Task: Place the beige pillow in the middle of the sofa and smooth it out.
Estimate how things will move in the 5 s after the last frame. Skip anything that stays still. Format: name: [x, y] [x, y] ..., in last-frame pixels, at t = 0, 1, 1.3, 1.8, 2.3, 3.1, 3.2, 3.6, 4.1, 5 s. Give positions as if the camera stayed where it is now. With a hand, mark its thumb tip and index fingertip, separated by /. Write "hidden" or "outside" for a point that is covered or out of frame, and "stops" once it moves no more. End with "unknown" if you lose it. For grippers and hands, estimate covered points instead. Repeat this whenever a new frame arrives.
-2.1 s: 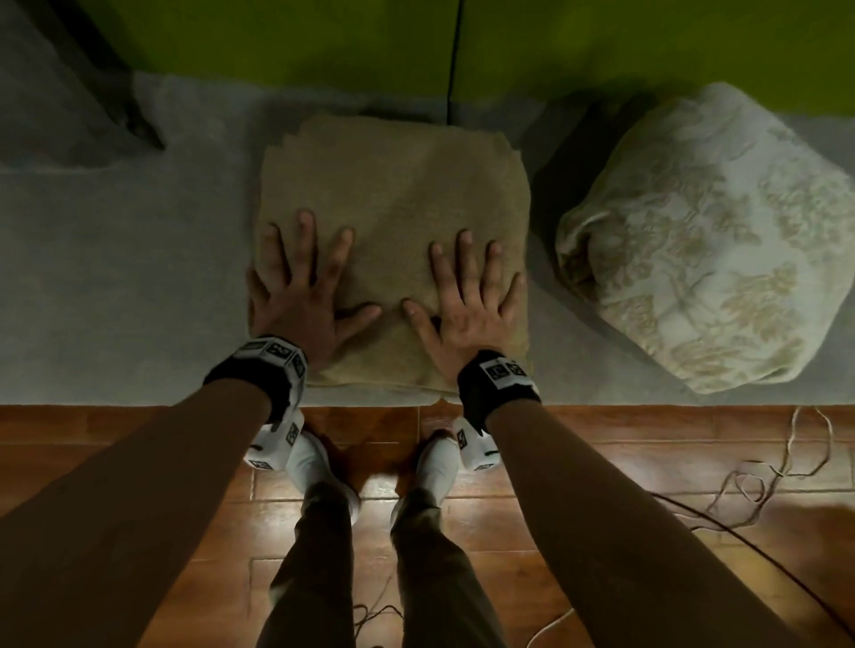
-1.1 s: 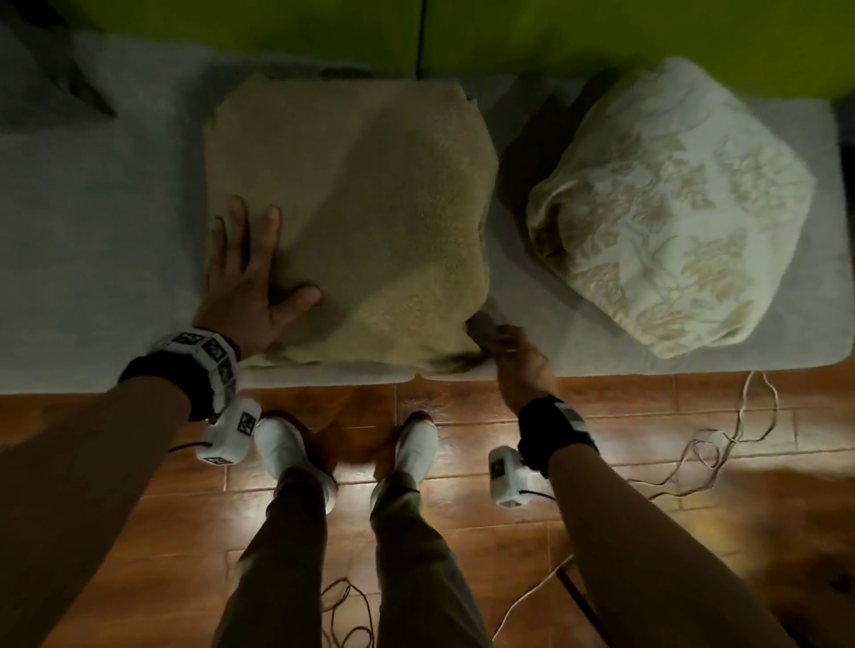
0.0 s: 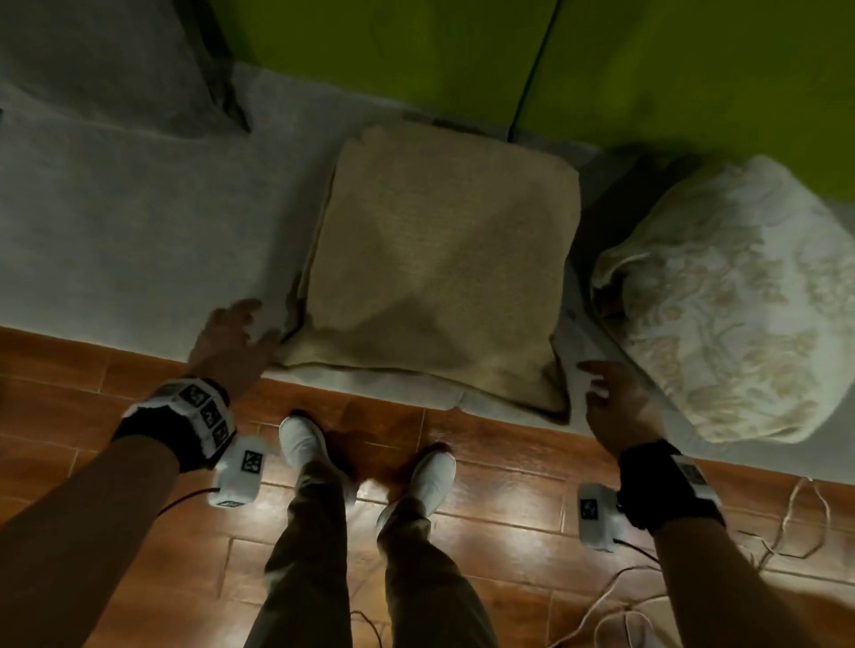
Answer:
left hand: [279, 333]/[262, 309] [409, 351]/[383, 269] [375, 330]/[319, 267] [300, 366]/[283, 354] [286, 308]/[266, 277] [395, 325]/[365, 261] [381, 305]/[368, 252] [437, 203]/[441, 147] [386, 153]/[378, 150] [351, 164]/[341, 175]
right hand: [588, 394]/[575, 370] [454, 377]/[488, 295] [489, 403]/[543, 307] [536, 401]/[537, 390] [567, 352]/[575, 322] [494, 349]/[554, 283] [512, 343]/[562, 277] [486, 211]/[488, 161] [530, 179]/[552, 174] [573, 164]/[575, 162]

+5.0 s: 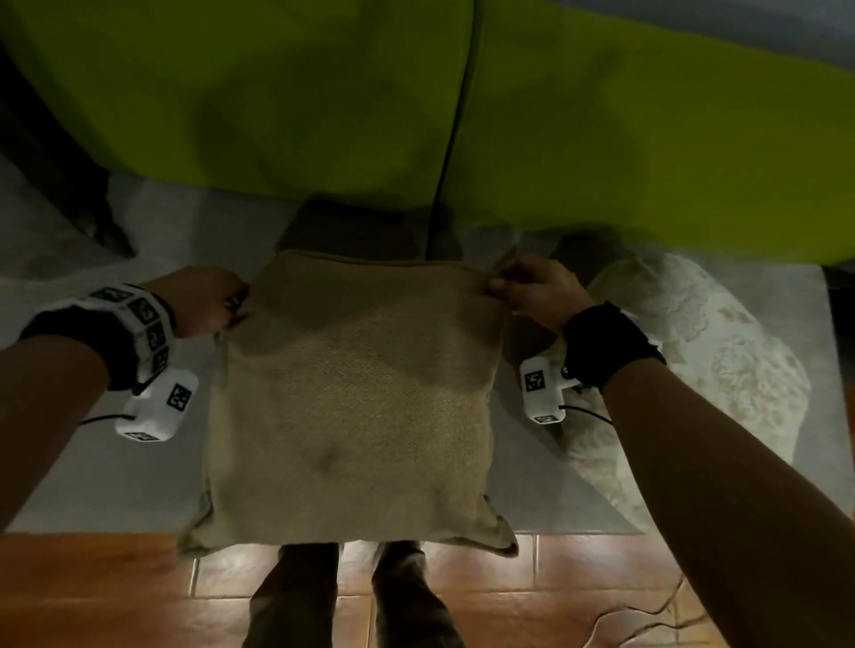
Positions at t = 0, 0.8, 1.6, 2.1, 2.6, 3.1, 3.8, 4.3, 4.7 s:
beige pillow: [357, 401] [358, 409] [365, 414] [367, 421] [362, 400] [361, 389] [358, 373] [354, 390] [362, 391]
left hand: [249, 305]/[241, 312] [215, 285]/[212, 298] [189, 306]/[187, 296] [218, 278]/[216, 270] [177, 223]/[183, 221] [319, 366]/[320, 296] [296, 303]/[285, 259] [335, 325]/[353, 284] [250, 246]/[237, 248]
right hand: [491, 285]/[493, 283] [525, 266]/[517, 256] [529, 270]/[537, 272] [528, 277]/[528, 276] [549, 262]/[544, 254] [418, 367]/[407, 306] [431, 313]/[461, 271] [403, 314]/[396, 274] [488, 262]/[490, 252]

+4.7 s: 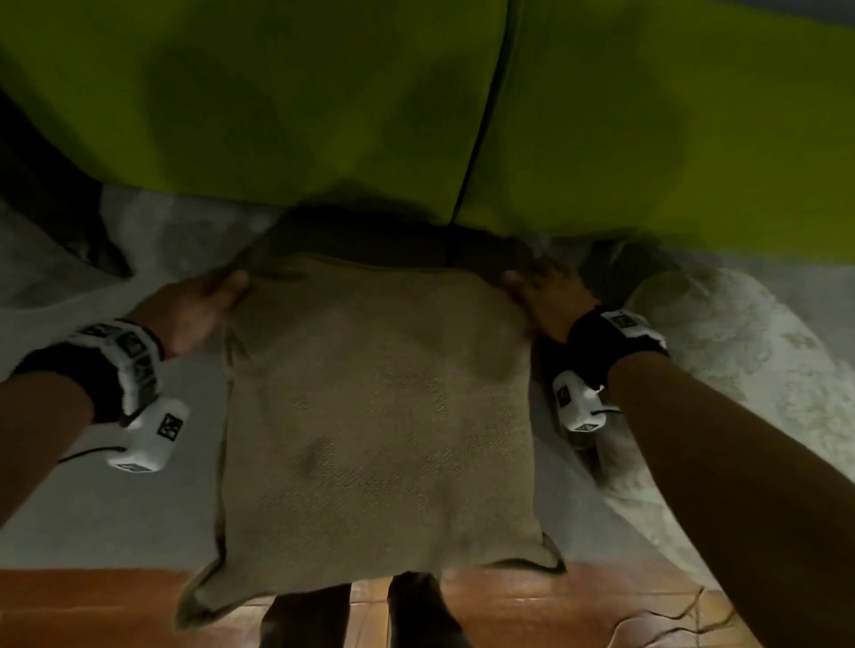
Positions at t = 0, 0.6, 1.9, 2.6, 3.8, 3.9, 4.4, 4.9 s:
beige pillow: [379, 421] [373, 423] [384, 426] [376, 441] [391, 420] [415, 364] [472, 208] [439, 222]
left hand: [254, 270]/[241, 267] [192, 259]/[189, 243] [219, 441]/[217, 437] [211, 609]/[209, 573] [271, 385]/[265, 341] [278, 356]/[261, 293] [343, 244]/[285, 159] [368, 222]/[303, 160]
right hand: [516, 279]/[516, 264] [549, 272]/[546, 238] [537, 437]/[533, 428] [530, 560]/[523, 537] [526, 393]/[536, 375] [564, 364]/[569, 332] [559, 321]/[625, 231] [516, 267]/[592, 213]

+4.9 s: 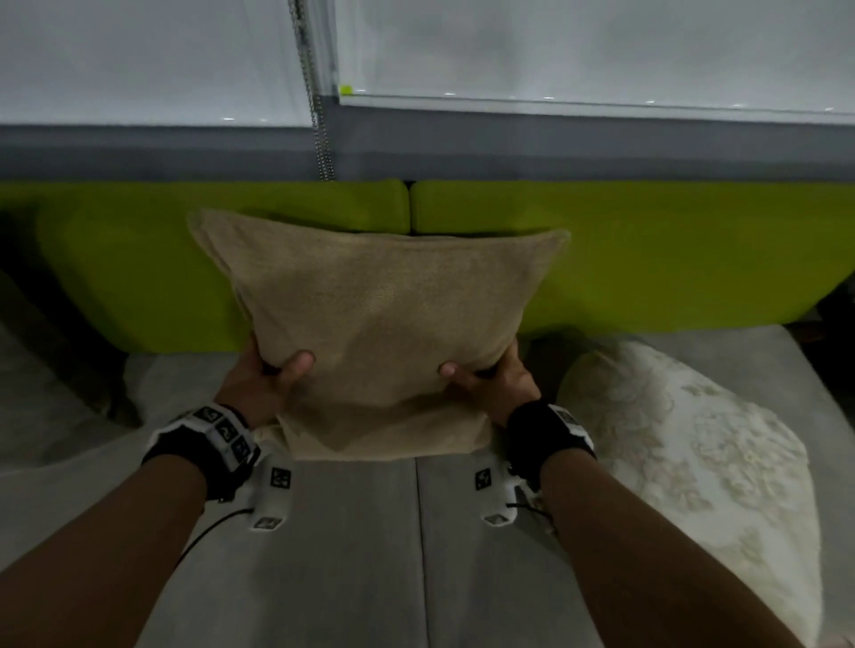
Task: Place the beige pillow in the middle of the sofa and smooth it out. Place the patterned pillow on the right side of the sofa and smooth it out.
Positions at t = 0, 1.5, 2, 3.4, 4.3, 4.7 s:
beige pillow: [381, 341] [393, 393] stops
white floral patterned pillow: [692, 481] [759, 454] [734, 471] [726, 463] [854, 499] [722, 479]
left hand: [322, 347]/[280, 314] [738, 451]/[671, 416] [637, 498]/[603, 492] [678, 600]/[632, 578] [835, 548]/[775, 480] [741, 549]/[689, 484]
right hand: [441, 363]/[499, 317] outside outside outside outside [762, 550]/[764, 492]

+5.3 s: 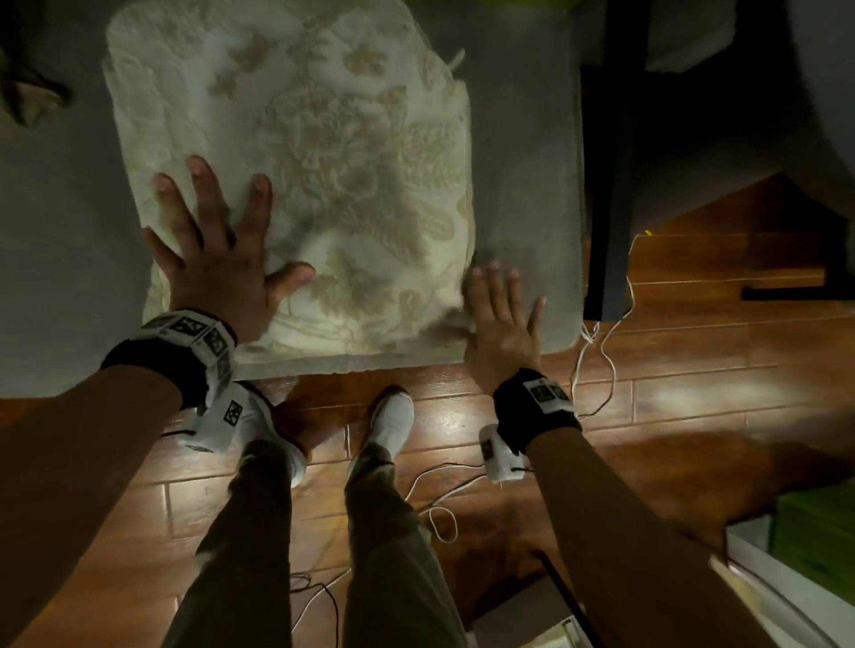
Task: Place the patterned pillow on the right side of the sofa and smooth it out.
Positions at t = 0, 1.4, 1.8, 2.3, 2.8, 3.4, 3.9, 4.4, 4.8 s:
white floral patterned pillow: [301, 174] [293, 193] [288, 184] [299, 189] [296, 179] [306, 183] [307, 192] [300, 185] [301, 176]
left hand: [315, 265]/[257, 181] [164, 332]/[157, 331] [121, 333]/[106, 322] [302, 305]/[259, 224] [270, 331]/[160, 241] [131, 318]/[135, 334] [54, 207]/[18, 178] [249, 132]/[226, 53] [177, 25]/[199, 11]
right hand: [473, 330]/[482, 269] [243, 338]/[227, 227] [253, 348]/[233, 231] [342, 321]/[355, 229] [429, 357]/[467, 260] [492, 316]/[509, 321] [513, 220]/[517, 180] [334, 145]/[331, 80] [373, 84]/[414, 52]

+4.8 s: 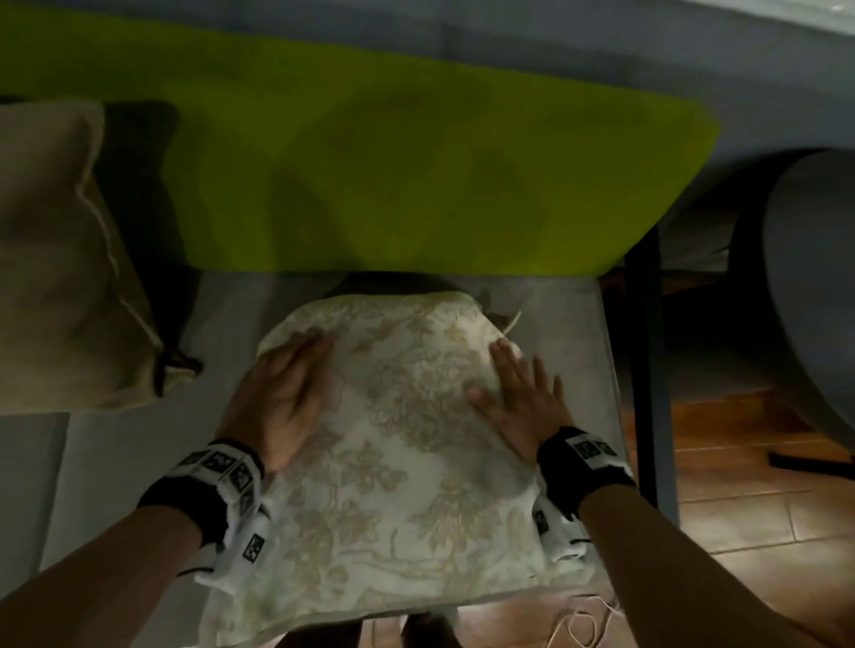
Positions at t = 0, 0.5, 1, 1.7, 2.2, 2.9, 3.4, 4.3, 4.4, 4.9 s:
white floral patterned pillow: [398, 457] [398, 465] [409, 477] [407, 465] [418, 447] [416, 439] [429, 447] [417, 437] [421, 434] [411, 437]
left hand: [327, 372]/[333, 339] [280, 354]/[288, 357] [255, 375]/[258, 368] [261, 307]/[240, 298] [167, 299]/[166, 311] [392, 385]/[378, 330] [414, 394]/[383, 330] [383, 341]/[403, 302] [366, 358]/[394, 315] [356, 347]/[350, 309]
right hand: [465, 391]/[488, 344] [512, 337]/[518, 348] [566, 300]/[562, 280] [502, 349]/[525, 293] [583, 302]/[585, 300] [478, 380]/[480, 334] [531, 348]/[532, 300] [543, 359]/[551, 327] [539, 370]/[541, 324] [488, 389]/[488, 341]

